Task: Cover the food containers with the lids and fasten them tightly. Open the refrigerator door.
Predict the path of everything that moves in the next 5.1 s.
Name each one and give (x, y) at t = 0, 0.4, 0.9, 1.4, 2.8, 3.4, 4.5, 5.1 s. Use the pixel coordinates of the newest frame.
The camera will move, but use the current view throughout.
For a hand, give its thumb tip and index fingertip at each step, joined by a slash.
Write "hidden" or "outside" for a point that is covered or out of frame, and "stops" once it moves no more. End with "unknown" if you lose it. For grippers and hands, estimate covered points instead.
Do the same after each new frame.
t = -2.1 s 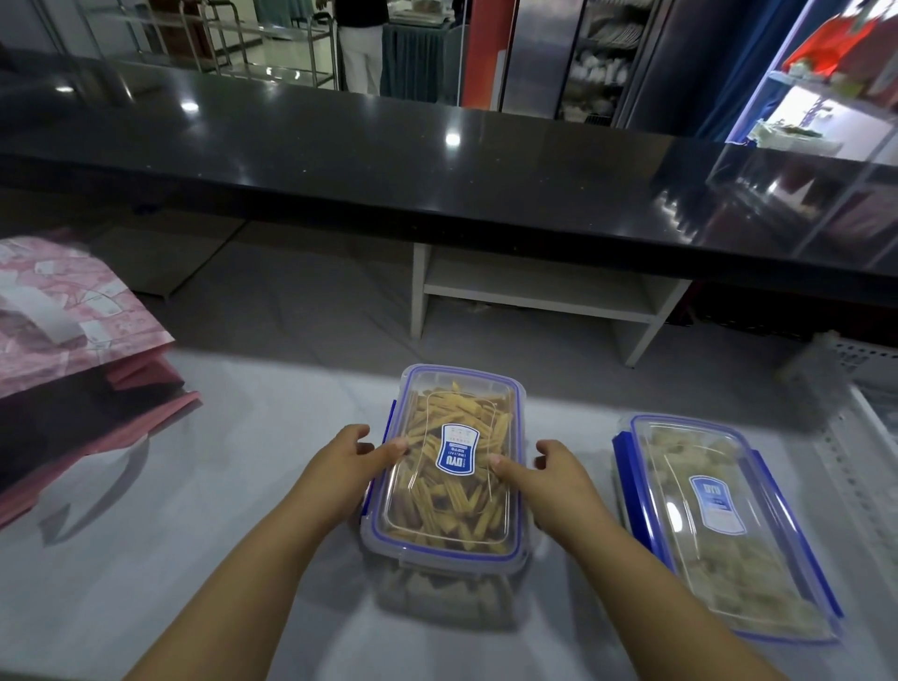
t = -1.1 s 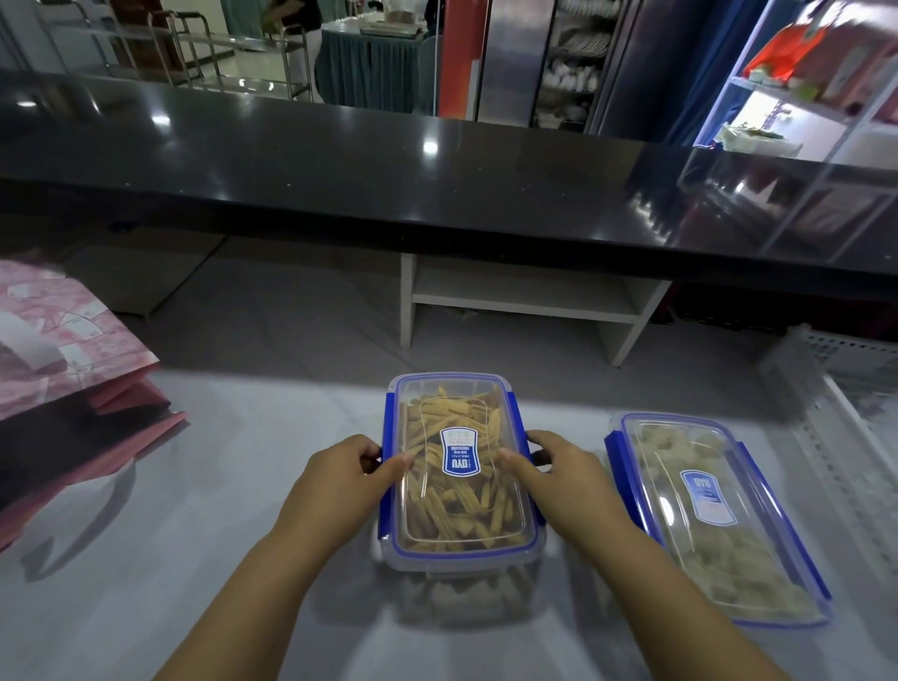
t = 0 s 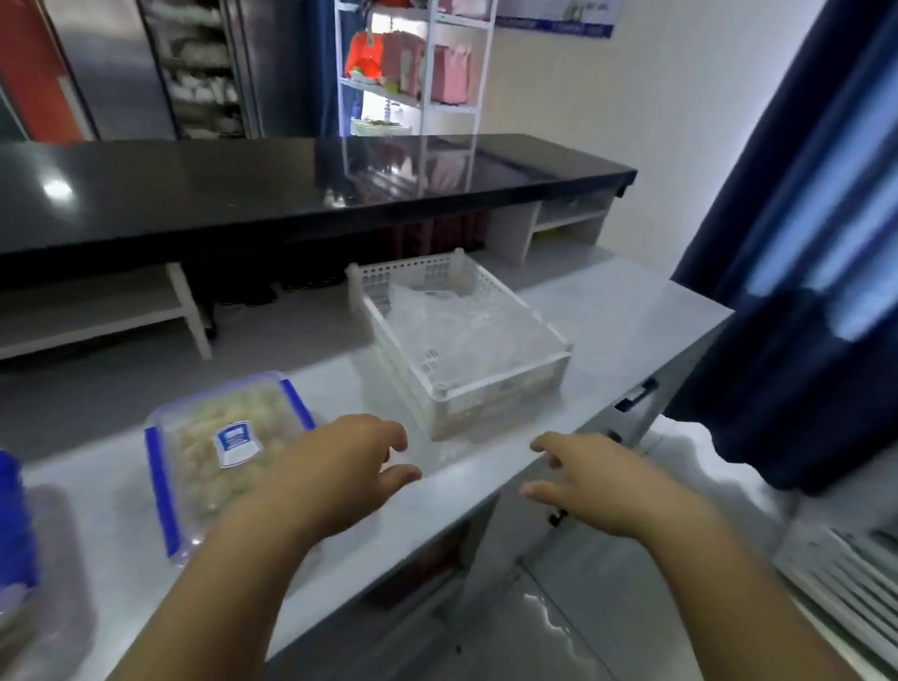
left hand: (429, 458)/(416, 433) (677, 476)/(654, 453) (839, 419)/(819, 406) outside outside outside outside outside
right hand: (516, 479)/(525, 433) (790, 520)/(787, 489) outside outside outside outside unknown

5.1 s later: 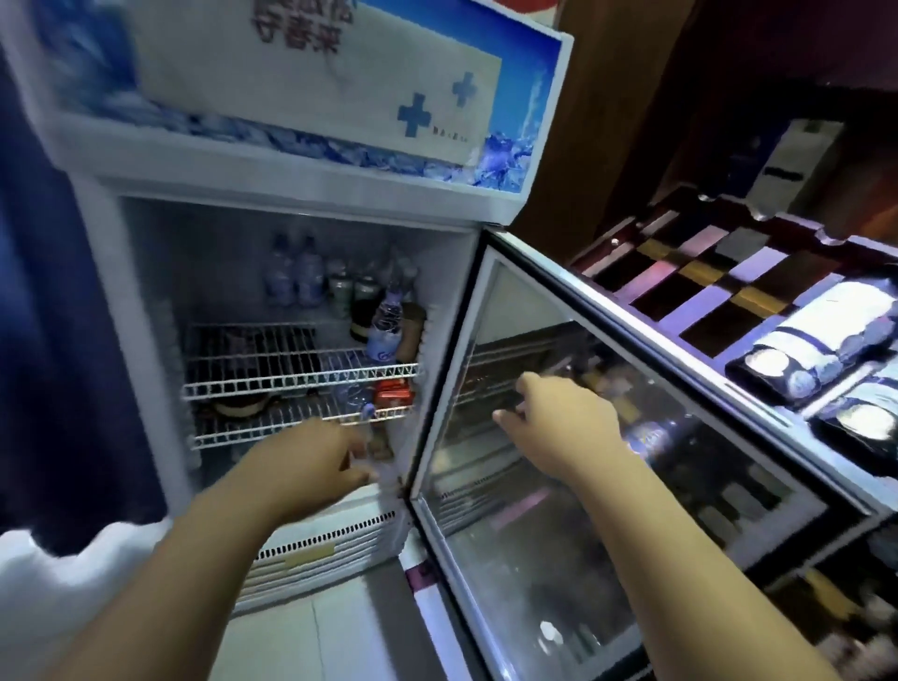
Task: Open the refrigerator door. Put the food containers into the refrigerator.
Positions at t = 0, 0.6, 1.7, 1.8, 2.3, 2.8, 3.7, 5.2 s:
left hand: (381, 470)/(365, 460) outside unknown
right hand: (495, 403)/(520, 393) outside unknown

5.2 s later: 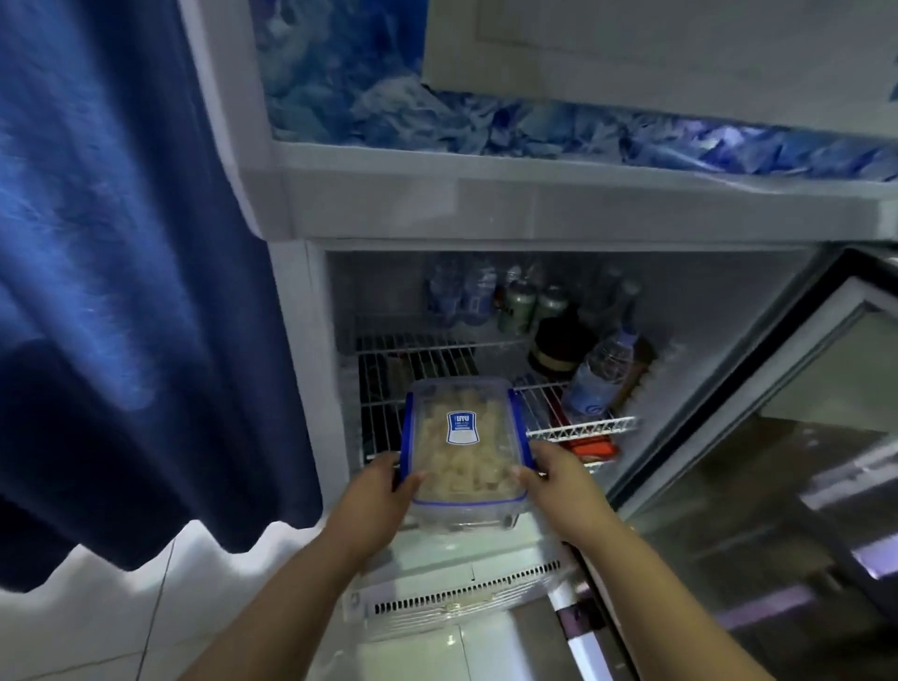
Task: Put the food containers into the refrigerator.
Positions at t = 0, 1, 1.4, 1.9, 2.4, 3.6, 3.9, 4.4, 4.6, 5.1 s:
clear blue-latched container of pale chunks: (463, 447) (408, 382) stops
left hand: (423, 467)/(416, 469) (385, 449)/(377, 448) (335, 510)/(322, 506) outside unknown
right hand: (512, 468)/(508, 460) (452, 418)/(449, 386) (436, 455)/(435, 427) outside unknown

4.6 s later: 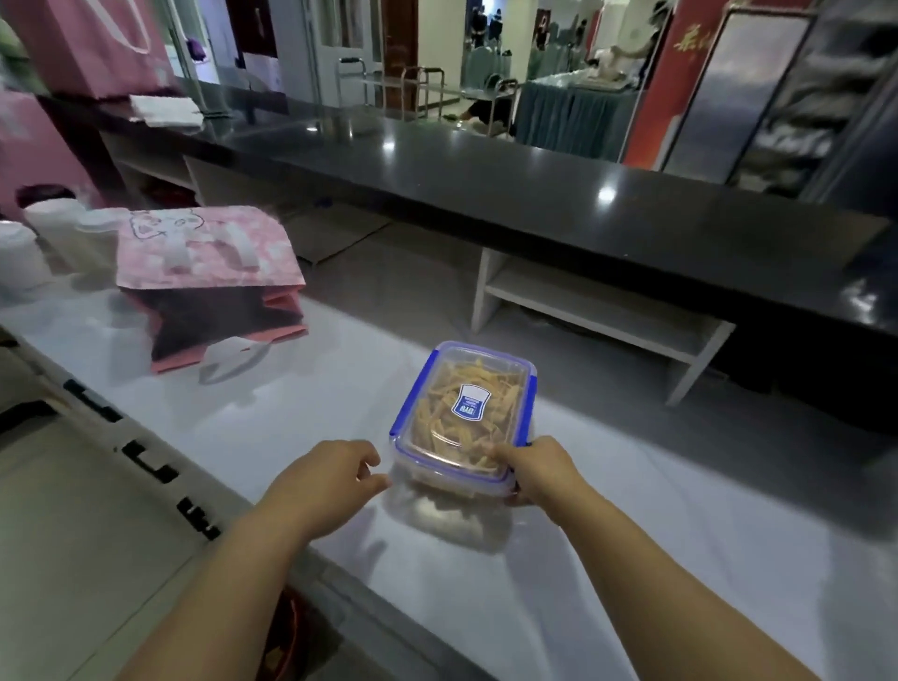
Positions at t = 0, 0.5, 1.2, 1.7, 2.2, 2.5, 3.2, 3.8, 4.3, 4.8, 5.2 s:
clear blue-latched container of yellow sticks: (466, 416) (649, 509) hidden hidden hidden hidden hidden hidden hidden hidden hidden
left hand: (392, 469)/(381, 456) (553, 510)/(539, 487) unknown
right hand: (488, 448)/(497, 445) (714, 539)/(735, 569) unknown

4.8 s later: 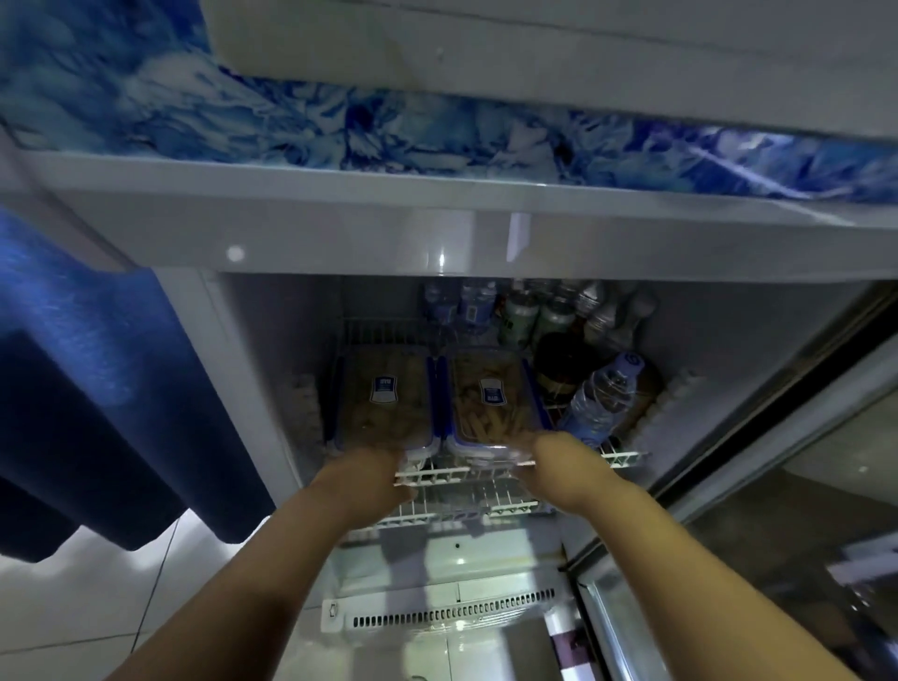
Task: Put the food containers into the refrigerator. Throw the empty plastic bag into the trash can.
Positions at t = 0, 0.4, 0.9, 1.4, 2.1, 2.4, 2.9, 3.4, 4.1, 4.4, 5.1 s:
white-framed glass refrigerator door: (786, 534) (786, 534) (786, 534) outside hidden hidden hidden outside (360, 644) hidden hidden
left hand: (416, 487)/(403, 459) (508, 614)/(488, 579) outside unknown
right hand: (512, 468)/(504, 443) (634, 612)/(626, 578) outside unknown

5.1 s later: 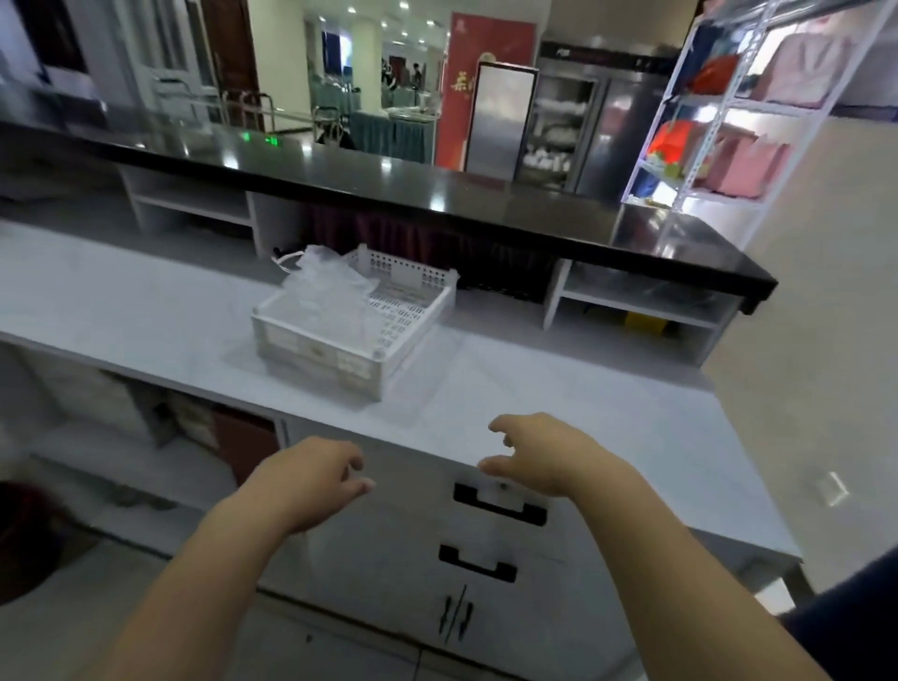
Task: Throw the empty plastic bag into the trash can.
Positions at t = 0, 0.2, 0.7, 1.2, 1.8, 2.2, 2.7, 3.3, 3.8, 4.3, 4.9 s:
translucent white plastic bag: (326, 298) (326, 298) (326, 298) (333, 289) (336, 294) (259, 266) (64, 300) outside outside outside outside
left hand: (377, 477)/(364, 462) (319, 434)/(309, 425) (269, 320)/(267, 323) (328, 286)/(316, 239) (327, 297)/(319, 263) (243, 255)/(245, 248) (13, 244)/(57, 260) outside outside outside outside
right hand: (477, 458)/(489, 418) (405, 399)/(416, 375) (331, 319)/(352, 268) (348, 289)/(349, 243) (342, 277)/(341, 276) (238, 235)/(249, 216) (77, 289)/(46, 268) outside outside outside outside

